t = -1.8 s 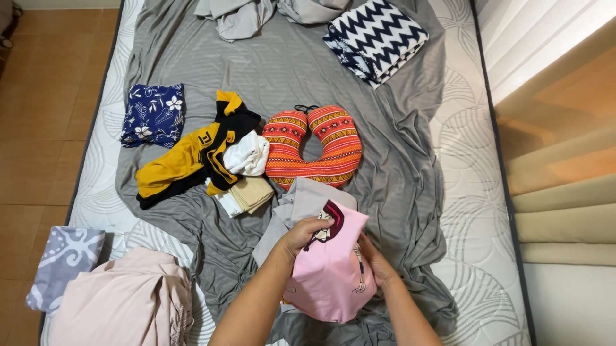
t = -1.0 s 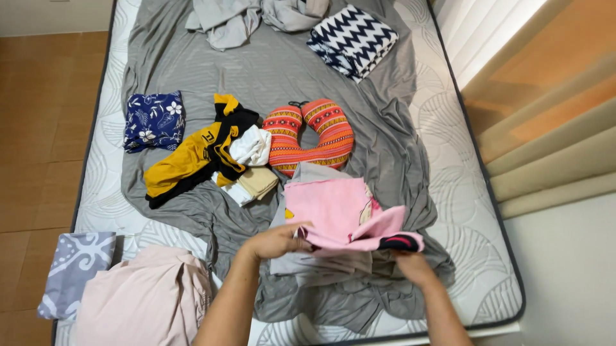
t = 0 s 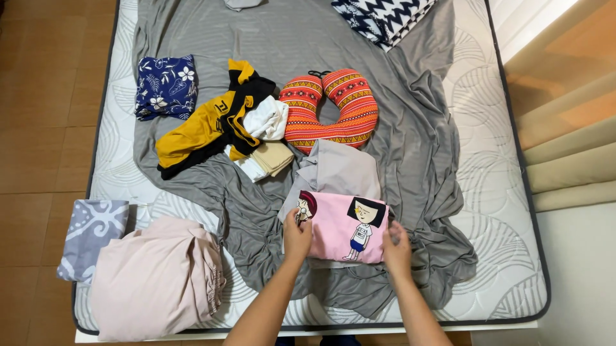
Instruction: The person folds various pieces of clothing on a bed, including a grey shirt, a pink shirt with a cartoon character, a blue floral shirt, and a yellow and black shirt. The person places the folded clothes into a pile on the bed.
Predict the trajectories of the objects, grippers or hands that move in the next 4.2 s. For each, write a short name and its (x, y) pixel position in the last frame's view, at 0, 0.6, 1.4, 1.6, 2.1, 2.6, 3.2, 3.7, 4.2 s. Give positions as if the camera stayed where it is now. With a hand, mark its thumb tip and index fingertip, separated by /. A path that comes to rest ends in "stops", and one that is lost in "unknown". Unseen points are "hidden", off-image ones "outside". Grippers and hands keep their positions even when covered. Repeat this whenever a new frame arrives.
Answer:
pink cartoon-print shirt: (342, 228) (342, 237) (314, 336) outside outside outside outside outside outside
left hand: (308, 221)/(297, 210) (315, 236)/(303, 226) (304, 341)/(310, 341) outside outside outside (11, 306)/(31, 296) outside outside
right hand: (386, 231)/(395, 222) (368, 245)/(375, 235) (321, 330)/(310, 325) outside outside outside outside outside outside

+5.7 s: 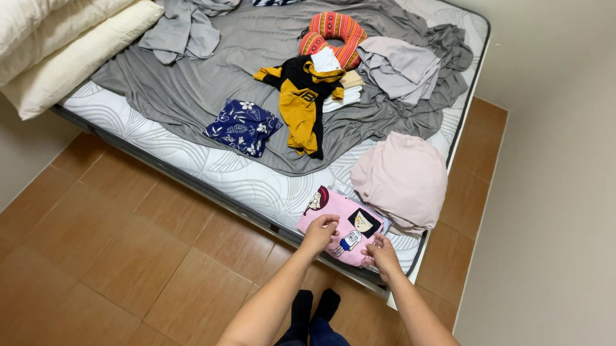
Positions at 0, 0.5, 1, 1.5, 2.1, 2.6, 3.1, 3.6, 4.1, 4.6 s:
pink cartoon-print shirt: (342, 226) (339, 231) (341, 237) (346, 228) (364, 227) stops
navy blue floral shirt: (243, 127) (243, 127) (243, 127) (243, 127) (243, 127) (243, 127) (243, 127) (243, 127) (251, 114) (232, 86)
left hand: (337, 224)/(339, 220) (341, 213)/(346, 200) (339, 213)/(342, 209) (351, 221)/(354, 212) (308, 209)/(307, 205) (236, 189)/(240, 189) (228, 166)/(228, 165) (247, 132)/(247, 135) (239, 121)/(243, 121) (239, 103)/(244, 101)
right hand: (367, 245)/(375, 234) (361, 236)/(378, 220) (373, 233)/(378, 229) (369, 239)/(377, 227) (327, 226)/(326, 214) (269, 200)/(269, 193) (269, 177)/(267, 178) (276, 153)/(278, 151) (270, 137)/(277, 133) (265, 113)/(268, 112)

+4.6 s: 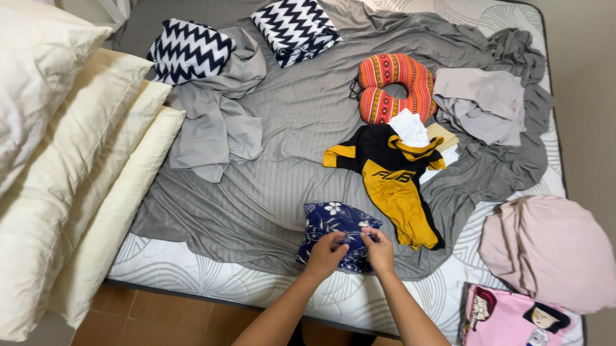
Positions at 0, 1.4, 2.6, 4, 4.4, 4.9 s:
navy blue floral shirt: (339, 235) (391, 305) (372, 278) (358, 321) (356, 311) (367, 324)
left hand: (346, 246)/(345, 237) (391, 326)/(369, 279) (340, 240)/(329, 234) (369, 276)/(368, 266) (341, 261)/(343, 229) (329, 256)/(343, 237)
right hand: (362, 233)/(363, 229) (420, 241)/(415, 238) (397, 243)/(393, 234) (391, 255)/(380, 236) (398, 247)/(392, 236) (431, 240)/(426, 218)

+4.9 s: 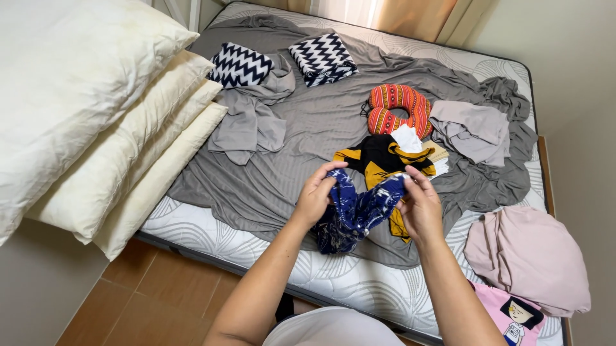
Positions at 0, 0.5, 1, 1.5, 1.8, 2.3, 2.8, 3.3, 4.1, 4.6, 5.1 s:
navy blue floral shirt: (354, 211) (357, 216) (354, 226) (344, 208) (338, 206) (333, 208) (352, 227) (373, 234) (364, 207) (329, 190) (358, 192)
left hand: (334, 179)/(345, 166) (363, 195)/(375, 176) (371, 193)/(365, 184) (349, 171)/(347, 168) (339, 163)/(337, 160) (312, 164)/(310, 162) (339, 200)/(365, 182) (354, 204)/(367, 195) (361, 172)/(357, 166) (324, 141)/(325, 134) (314, 183)/(327, 180)
right hand: (408, 181)/(407, 168) (385, 185)/(387, 169) (381, 189)/(380, 173) (373, 219)/(368, 209) (365, 215)/(358, 196) (371, 212)/(354, 195) (387, 231)/(373, 217) (423, 241)/(419, 236) (395, 202)/(392, 191) (344, 170)/(336, 173) (414, 153)/(380, 156)

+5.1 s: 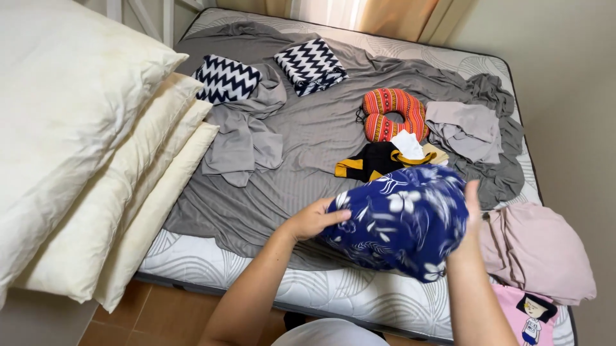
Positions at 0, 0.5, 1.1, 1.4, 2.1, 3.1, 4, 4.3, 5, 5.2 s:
navy blue floral shirt: (399, 221) (352, 227) (374, 206) (374, 201) (352, 166) (313, 230) (317, 227) (317, 227) (327, 234) (349, 243)
left hand: (350, 215)/(361, 209) (346, 195)/(343, 174) (358, 203)/(359, 168) (357, 194)/(355, 162) (317, 144)/(326, 126) (288, 265)/(292, 259) (281, 186)/(280, 185) (297, 195)/(293, 190) (305, 222)/(303, 208) (327, 239)/(334, 228)
right hand: (456, 176)/(418, 180) (412, 211)/(386, 213) (426, 187)/(422, 180) (432, 183)/(439, 162) (393, 159)/(396, 143) (359, 256)/(361, 250) (344, 195)/(347, 191) (341, 207)/(343, 203) (347, 223)/(347, 216) (377, 240)/(375, 232)

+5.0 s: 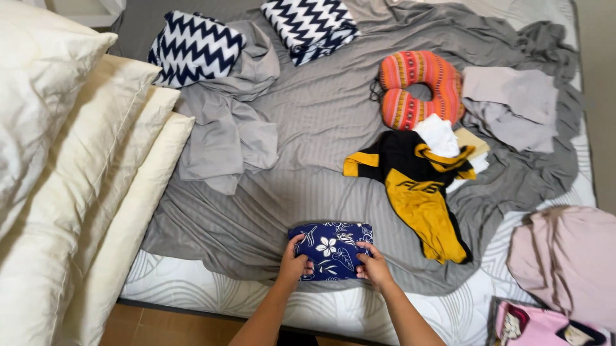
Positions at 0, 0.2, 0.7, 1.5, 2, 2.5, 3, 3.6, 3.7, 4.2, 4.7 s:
navy blue floral shirt: (331, 251) (357, 263) (451, 335) (515, 326) (530, 307) (521, 292) (516, 290) stops
yellow and black shirt: (417, 192) (417, 192) (417, 192) (417, 192) (417, 192) (417, 192) (417, 192) (417, 192) (417, 192) (417, 192) (423, 176)
left hand: (306, 258)/(303, 237) (334, 282)/(342, 268) outside (547, 340)/(548, 337) (571, 323)/(570, 316) (578, 323)/(568, 313) outside (552, 329)/(550, 326) (525, 320)/(524, 318) (475, 300)/(475, 298) (449, 247)/(446, 245)
right hand: (357, 256)/(356, 245) (395, 283)/(392, 270) outside outside outside/(613, 334) outside outside (547, 311)/(535, 294) (523, 306)/(513, 291) (494, 288)/(485, 276) (452, 233)/(452, 229)

